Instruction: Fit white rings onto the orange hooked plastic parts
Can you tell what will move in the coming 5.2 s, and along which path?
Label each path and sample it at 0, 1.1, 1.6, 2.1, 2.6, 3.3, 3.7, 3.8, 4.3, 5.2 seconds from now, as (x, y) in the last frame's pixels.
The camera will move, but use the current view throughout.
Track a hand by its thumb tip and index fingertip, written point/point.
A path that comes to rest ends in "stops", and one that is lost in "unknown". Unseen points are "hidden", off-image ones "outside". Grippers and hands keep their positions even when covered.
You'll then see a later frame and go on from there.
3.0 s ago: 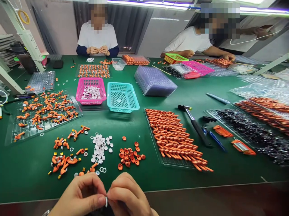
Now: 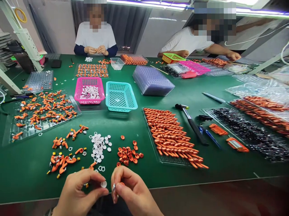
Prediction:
orange hooked plastic part: (116, 191) (119, 189) (120, 195) (119, 189) (139, 178) (122, 181) (121, 186) (120, 186) (118, 187) (116, 193)
small white ring: (104, 184) (106, 186) (107, 193) (115, 184) (136, 174) (114, 178) (111, 183) (110, 183) (108, 185) hidden
round orange cap: hidden hidden hidden hidden (122, 152) (109, 182) (106, 185) (105, 185) (106, 187) hidden
left hand: (105, 188)/(105, 186) (105, 189)/(106, 185) (107, 194)/(104, 197) (111, 184)/(111, 175) (121, 149)/(122, 155) (109, 183)/(116, 183) (109, 189)/(110, 183) (108, 189)/(109, 184) (108, 189)/(108, 186) (110, 198)/(112, 198)
right hand: (115, 184)/(117, 188) (105, 187)/(112, 191) (105, 196)/(112, 195) (119, 183)/(116, 188) (140, 172)/(136, 179) (116, 177)/(117, 184) (112, 183)/(117, 190) (112, 183)/(116, 189) (109, 185)/(114, 191) (110, 194)/(114, 200)

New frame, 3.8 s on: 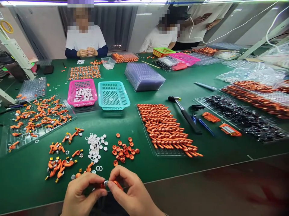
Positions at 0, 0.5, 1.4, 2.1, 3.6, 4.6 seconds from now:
orange hooked plastic part: (116, 184) (115, 186) (112, 192) (107, 196) (111, 203) (112, 204)
small white ring: (106, 183) (105, 185) hidden (102, 191) hidden hidden
round orange cap: (102, 185) (103, 187) hidden (100, 192) (107, 195) (108, 197)
left hand: (105, 189)/(105, 184) (105, 188)/(105, 186) (106, 197)/(108, 196) (103, 195)/(100, 190) (108, 202)/(108, 190) unknown
right hand: (108, 182)/(113, 188) (106, 185)/(110, 190) (105, 193)/(110, 199) (104, 187)/(102, 190) (113, 197)/(109, 189) (111, 203)/(109, 194)

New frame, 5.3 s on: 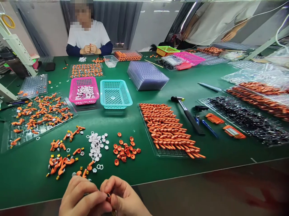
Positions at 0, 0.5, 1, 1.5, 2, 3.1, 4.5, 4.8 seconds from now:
orange hooked plastic part: (112, 203) (113, 205) (105, 195) (107, 190) (105, 188) (104, 189) (104, 190) (105, 193)
round orange cap: (108, 196) (107, 191) (105, 187) (108, 191) (105, 184) (103, 186) (103, 189) (103, 189)
right hand: (111, 200)/(108, 194) (111, 192)/(110, 194) (105, 189)/(103, 187) (107, 184)/(107, 182) (110, 188)/(105, 186) (107, 192)/(105, 199) (108, 189)/(102, 193) (109, 191)/(99, 194)

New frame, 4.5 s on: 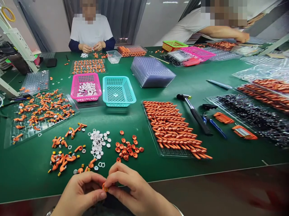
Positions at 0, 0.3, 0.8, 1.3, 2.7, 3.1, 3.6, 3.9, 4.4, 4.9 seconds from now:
left hand: (109, 193)/(109, 186) (110, 196)/(110, 189) (111, 197)/(110, 191) (111, 196)/(111, 189) (109, 188)/(108, 185) (109, 189)/(107, 185) (107, 186)/(106, 182) (106, 185)/(105, 182) (105, 186)/(109, 188) (110, 195)/(111, 194)
right hand: (110, 188)/(104, 191) (111, 190)/(100, 192) (112, 190)/(104, 195) (114, 190)/(107, 195) (110, 185)/(105, 189) (109, 185)/(103, 189) (114, 188)/(100, 180) (112, 181)/(104, 177) (113, 185)/(101, 185) (110, 187)/(113, 196)

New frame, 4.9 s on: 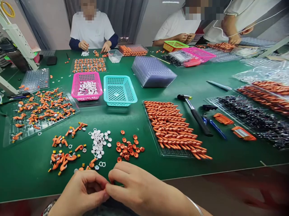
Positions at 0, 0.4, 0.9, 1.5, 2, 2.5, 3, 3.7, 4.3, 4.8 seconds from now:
orange hooked plastic part: (105, 188) (106, 190) (107, 187) (108, 187) (107, 186) (107, 184) (106, 195) stops
left hand: (111, 194)/(112, 194) (109, 194)/(110, 191) (109, 191)/(111, 191) (106, 188)/(109, 190) (106, 187)/(108, 187) (109, 185)/(108, 185) (108, 185)/(103, 207) (109, 190)/(101, 207) stops
right hand: (111, 187)/(114, 195) (109, 188)/(106, 190) (111, 186)/(108, 191) (113, 191)/(109, 189) (110, 191)/(109, 186) (111, 186)/(110, 186) (111, 191)/(109, 188) (113, 196)/(105, 192) (116, 196)/(107, 191) (114, 190)/(109, 188)

